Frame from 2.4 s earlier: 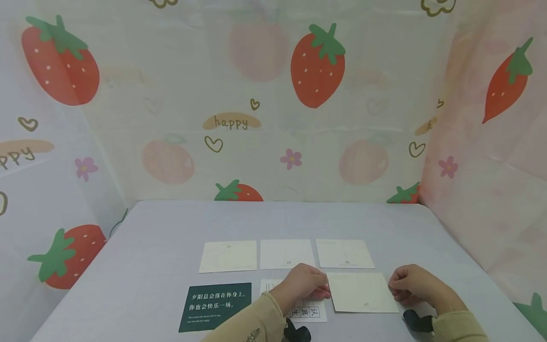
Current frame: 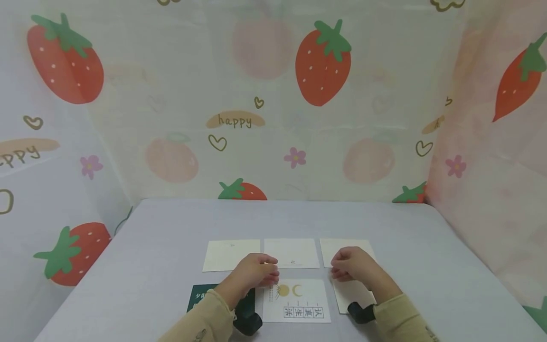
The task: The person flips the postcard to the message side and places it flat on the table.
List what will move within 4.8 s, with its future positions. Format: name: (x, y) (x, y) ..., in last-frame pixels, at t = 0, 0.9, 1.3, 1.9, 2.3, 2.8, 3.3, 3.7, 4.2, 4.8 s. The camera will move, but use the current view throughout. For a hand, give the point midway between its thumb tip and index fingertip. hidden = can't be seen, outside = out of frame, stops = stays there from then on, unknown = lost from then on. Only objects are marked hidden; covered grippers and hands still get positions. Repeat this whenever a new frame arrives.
left hand: (275, 258) (258, 262) (256, 264) (259, 266) (259, 265) (259, 264) (261, 267) (264, 271) (268, 277) (266, 278)
right hand: (325, 258) (320, 266) (319, 267) stops

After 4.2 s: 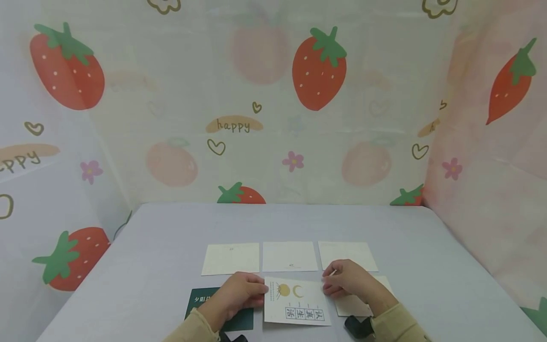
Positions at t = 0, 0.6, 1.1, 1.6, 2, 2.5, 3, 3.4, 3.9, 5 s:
white postcard with sun and moon design: (296, 301) (293, 298) (294, 293) (295, 290) (295, 288) (295, 284) (292, 279) (291, 276) stops
left hand: (267, 280) (264, 280) (263, 278) (264, 276) (265, 279) (264, 276) (261, 272) (260, 267) stops

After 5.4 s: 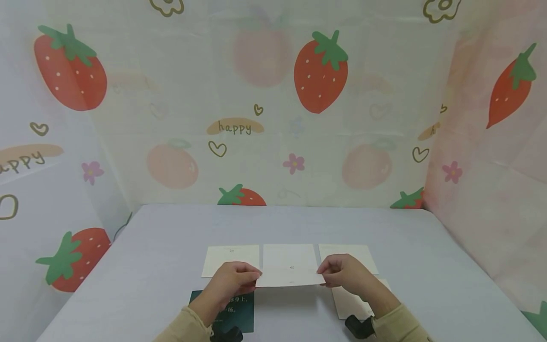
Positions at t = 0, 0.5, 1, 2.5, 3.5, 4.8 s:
white postcard with sun and moon design: (291, 277) (291, 278) (289, 278) (291, 287) (292, 301) (295, 303)
left hand: (260, 267) (259, 267) (258, 266) (257, 270) (257, 278) (259, 281)
right hand: (314, 268) (312, 268) (313, 262) (313, 269) (315, 278) (316, 280)

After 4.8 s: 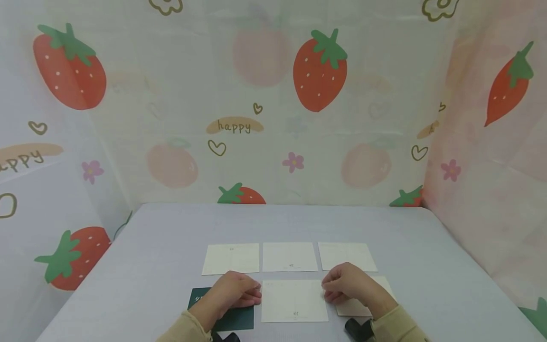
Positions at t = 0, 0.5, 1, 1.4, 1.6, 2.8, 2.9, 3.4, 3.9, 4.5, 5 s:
dark green postcard with white back: (230, 314) (230, 314) (230, 314) (230, 314) (230, 314) (230, 314) (230, 314) (225, 312) (225, 309) (225, 304) (230, 298)
left hand: (259, 279) (252, 272) (235, 268) (218, 266) (210, 266) (192, 277) (192, 277) (196, 282) (199, 282) (198, 279) (202, 271)
right hand: (316, 278) (308, 267) (287, 264) (273, 268) (266, 272) (256, 281) stops

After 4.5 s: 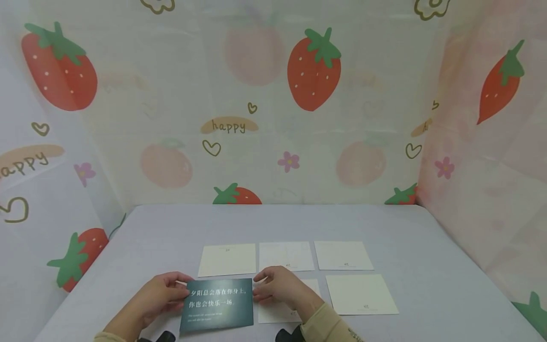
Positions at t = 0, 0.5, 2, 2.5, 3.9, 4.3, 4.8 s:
dark green postcard with white back: (218, 304) (223, 295) (226, 280) stops
left hand: (194, 280) (198, 272) stops
right hand: (251, 279) (253, 280) (256, 269) stops

